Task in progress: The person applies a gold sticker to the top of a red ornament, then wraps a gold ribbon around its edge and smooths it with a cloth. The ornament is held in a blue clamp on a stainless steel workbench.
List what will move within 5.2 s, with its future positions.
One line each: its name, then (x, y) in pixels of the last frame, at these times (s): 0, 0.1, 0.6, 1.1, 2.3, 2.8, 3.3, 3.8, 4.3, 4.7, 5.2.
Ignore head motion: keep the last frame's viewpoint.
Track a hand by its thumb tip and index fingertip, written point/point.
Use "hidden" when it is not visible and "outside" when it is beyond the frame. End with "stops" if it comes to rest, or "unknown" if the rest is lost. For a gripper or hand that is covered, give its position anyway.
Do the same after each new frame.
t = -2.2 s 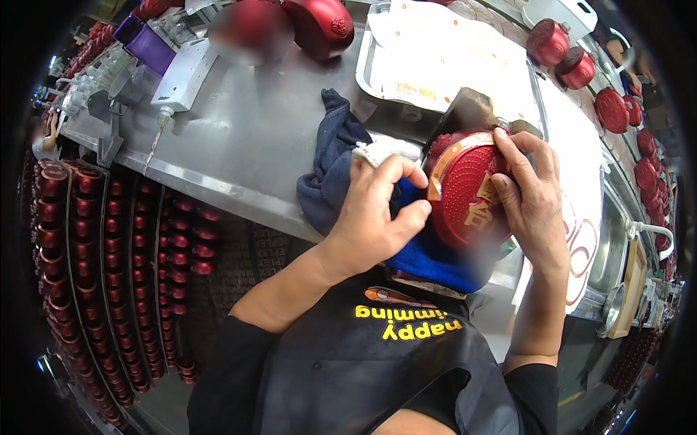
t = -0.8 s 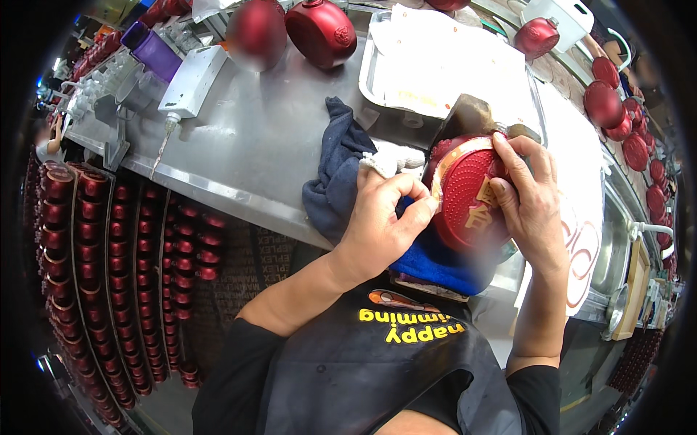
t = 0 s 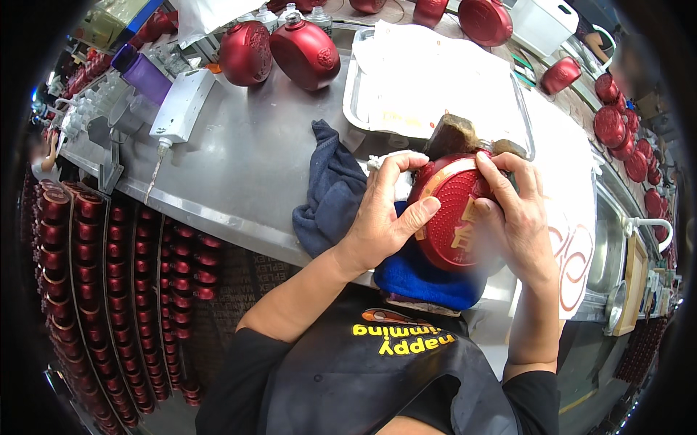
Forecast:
gold ring-shaped sticker strip: (444, 173) (445, 173) (439, 175) (439, 174) (506, 202) (504, 204) (502, 223) (498, 222) (497, 222) (503, 230) (501, 236)
left hand: (435, 202)/(422, 166) (433, 195)/(423, 163) (428, 222)/(420, 160) (432, 235)/(414, 160) (487, 225)/(495, 168) (486, 229)/(496, 170) (486, 248)/(505, 193) (485, 242)/(505, 186) (485, 242)/(499, 184) (486, 243)/(503, 189) (497, 253)/(508, 201)
right hand: (480, 200)/(481, 157) (479, 200)/(481, 157) (481, 196)/(480, 154) (480, 196)/(481, 154) (500, 240)/(506, 232) (506, 248)/(501, 257) (488, 258)/(502, 230) (484, 249)/(501, 224) (493, 241)/(499, 232) (488, 305)/(491, 300) (500, 279)/(507, 251)

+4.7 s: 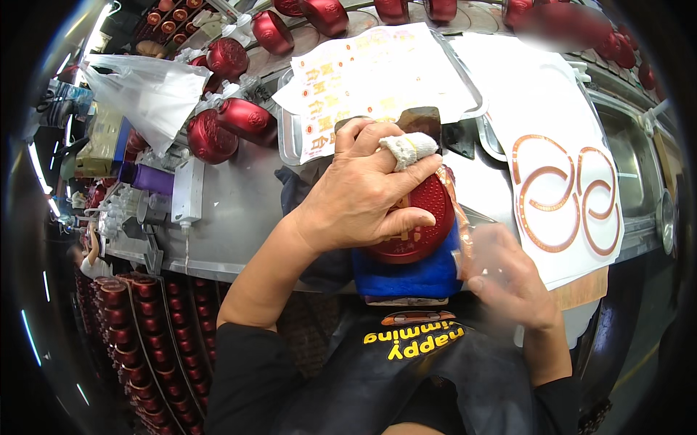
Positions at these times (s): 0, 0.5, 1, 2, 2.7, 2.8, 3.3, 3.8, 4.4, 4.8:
gold ring-shaped sticker strip: (454, 201) (454, 208) (450, 200) (445, 180) (447, 185) (447, 185) (445, 183) (445, 182) (421, 155) (443, 174)
left hand: (432, 223)/(433, 160) (435, 232)/(438, 170) (438, 227)/(442, 167) (418, 254)/(418, 248) (428, 264)/(411, 224) (439, 267)/(434, 226) (438, 260)/(440, 223) (444, 261)/(444, 215) (453, 250)/(447, 200) (447, 261)/(436, 219)
right hand: (472, 286)/(476, 280) (487, 252)/(475, 220) (466, 249)/(449, 207) (474, 235)/(451, 195) (472, 248)/(447, 214) (478, 241)/(459, 203) (475, 237)/(461, 195) (476, 237)/(465, 195) (478, 237)/(469, 193) (477, 239)/(460, 196)

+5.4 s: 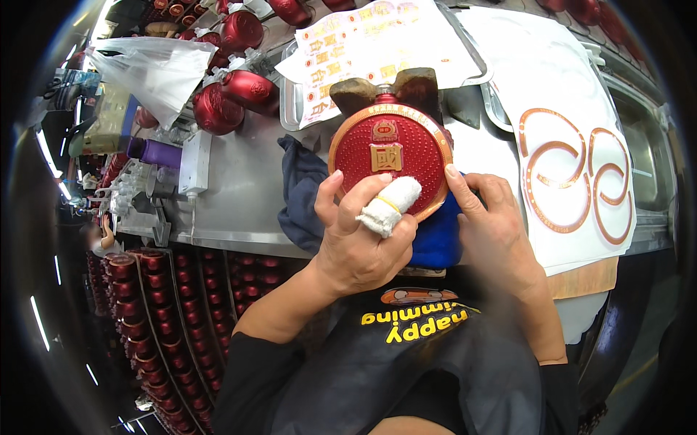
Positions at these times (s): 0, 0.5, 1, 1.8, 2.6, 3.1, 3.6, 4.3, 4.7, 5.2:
gold ring-shaped sticker strip: (442, 141) (443, 141) (445, 145) (442, 143) (435, 125) (434, 121) (434, 120) (431, 118) (429, 120) (436, 130)
left hand: (401, 229)/(401, 226) (405, 240)/(404, 237) (397, 229)/(401, 224) (359, 223)/(358, 220) (377, 209)/(365, 209) (403, 218)/(336, 168) (393, 211)/(338, 165) (399, 216)/(334, 164) (399, 229)/(331, 173) (423, 264)/(380, 200)
right hand: (472, 213)/(447, 165) (473, 206)/(444, 161) (475, 217)/(447, 170) (460, 244)/(420, 212) (470, 248)/(426, 211) (472, 245)/(425, 210) (473, 246)/(426, 209) (474, 247)/(427, 209) (471, 245)/(426, 208) (466, 244)/(426, 208)

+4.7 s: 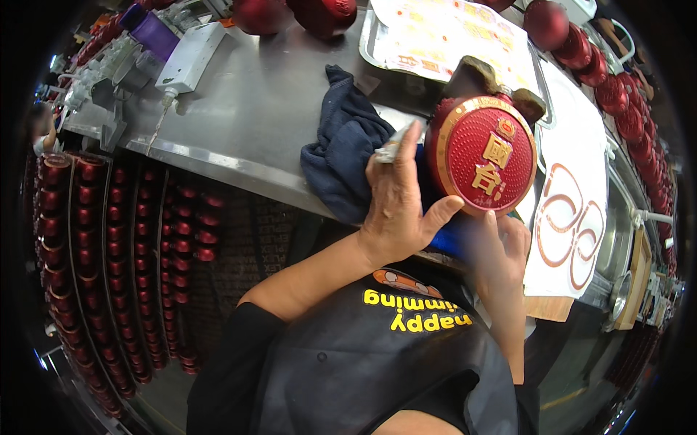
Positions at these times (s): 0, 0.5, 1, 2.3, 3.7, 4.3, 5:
green squeegee card: (512, 217) (512, 217) (512, 217) hidden (541, 233) (518, 200) (519, 196)
left hand: (463, 218)/(416, 132) (455, 257)/(449, 182) (458, 266)/(477, 212) (445, 188)/(417, 114) (488, 253)/(516, 206) (495, 151)/(493, 104) (456, 217)/(453, 145)
right hand: (491, 251)/(484, 207) (487, 249)/(483, 207) (496, 238)/(529, 200) (468, 213)/(526, 166) (542, 236)/(552, 224) (526, 193)/(522, 184) (522, 195)/(520, 189)

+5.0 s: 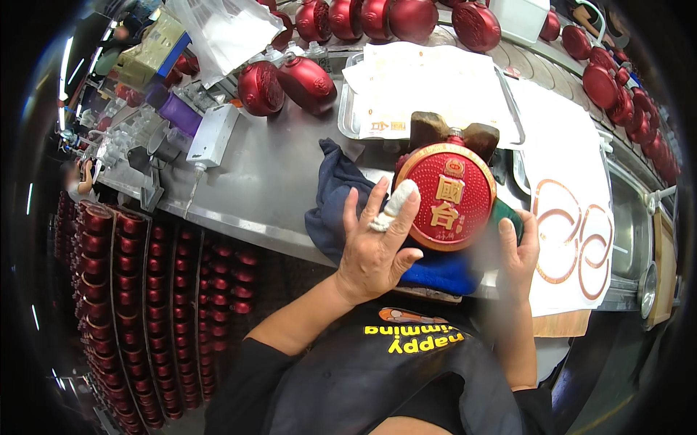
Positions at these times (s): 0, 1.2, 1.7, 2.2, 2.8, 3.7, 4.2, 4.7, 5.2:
green squeegee card: (504, 222) (483, 240) (509, 181) (411, 124) (507, 225) (503, 232) (498, 232) (497, 235) (491, 235)
dark navy cloth: (337, 201) (337, 201) (337, 201) (337, 201) (337, 201) (337, 201) (337, 201) (399, 165) (403, 166)
left hand: (424, 253)/(415, 193) (416, 277)/(414, 230) (413, 279)/(402, 226) (402, 248)/(384, 196) (424, 232)/(395, 181) (442, 293)/(452, 251) (384, 235)/(373, 190) (409, 172)/(408, 164) (455, 201)/(458, 191)
right hand: (502, 221)/(503, 215) (475, 236)/(491, 223) (503, 163)/(509, 151) (415, 126)/(421, 116) (503, 209)/(507, 191) (501, 225)/(504, 211) (498, 224)/(500, 212) (495, 229)/(498, 216) (489, 227)/(491, 216)

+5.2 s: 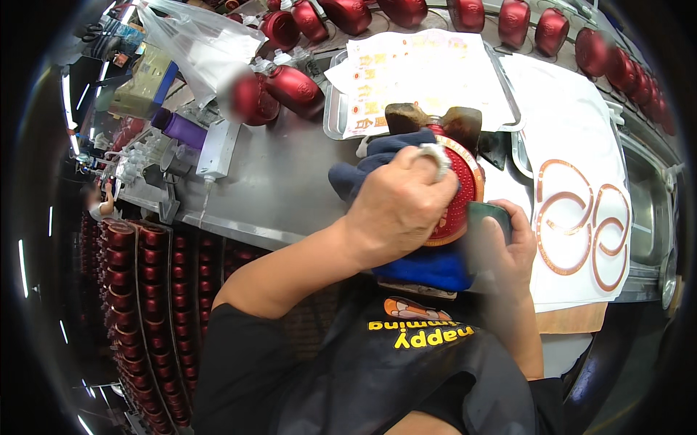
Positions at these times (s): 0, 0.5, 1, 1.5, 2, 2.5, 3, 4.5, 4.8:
green squeegee card: (488, 226) (486, 224) (484, 226) (483, 233) (492, 235) (507, 250) (525, 248) hidden (480, 239)
dark navy cloth: (381, 163) (386, 182) (409, 186) (417, 174) (396, 178) (390, 223) (415, 208) (394, 219) (393, 218)
left hand: (438, 194)/(440, 183) (444, 223)/(449, 211) (420, 240)/(444, 218) (424, 153)/(436, 140) (408, 152)/(421, 138) (414, 259)/(436, 245) (472, 170)/(479, 166) (411, 263)/(430, 241) (403, 260)/(423, 242)
right hand: (484, 218)/(488, 205) (483, 218)/(486, 205) (479, 218)/(484, 206) (476, 225)/(483, 211) (489, 232)/(493, 221) (508, 242)/(510, 229) (525, 238)/(528, 226) unknown

